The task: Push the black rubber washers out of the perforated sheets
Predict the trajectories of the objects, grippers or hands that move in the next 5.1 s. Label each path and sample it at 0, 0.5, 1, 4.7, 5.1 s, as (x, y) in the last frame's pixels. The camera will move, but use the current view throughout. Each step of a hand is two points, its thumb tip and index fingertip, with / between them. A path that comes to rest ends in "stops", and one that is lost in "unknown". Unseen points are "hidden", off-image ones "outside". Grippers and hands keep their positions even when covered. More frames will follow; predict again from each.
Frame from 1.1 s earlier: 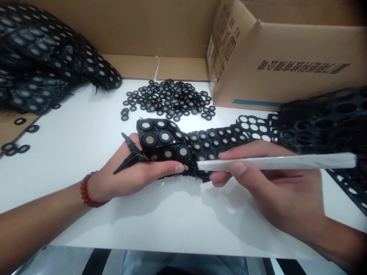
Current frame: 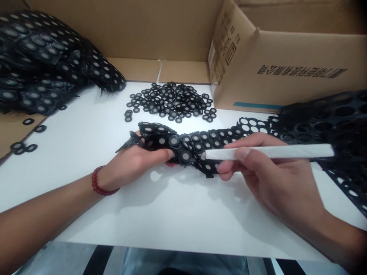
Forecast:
white stick tool: (270, 153) (256, 155) (253, 157) (244, 157) (238, 155)
black perforated rubber washer sheet: (194, 147) (193, 148) hidden hidden (188, 139)
left hand: (175, 154)/(175, 161) (177, 161)/(174, 166) unknown
right hand: (233, 148)/(227, 152) (226, 151)/(219, 152) (221, 153)/(216, 156) (215, 153)/(208, 156) (213, 150)/(207, 153)

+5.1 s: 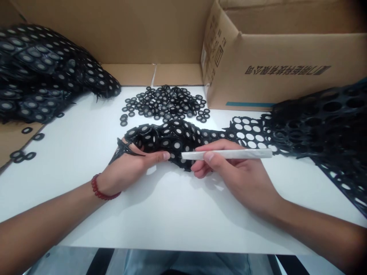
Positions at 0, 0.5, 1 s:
left hand: (161, 156)/(162, 154) (166, 157)/(168, 157) (173, 158)/(171, 158)
right hand: (204, 151)/(198, 154) (202, 154)/(197, 156) (199, 157)/(193, 158)

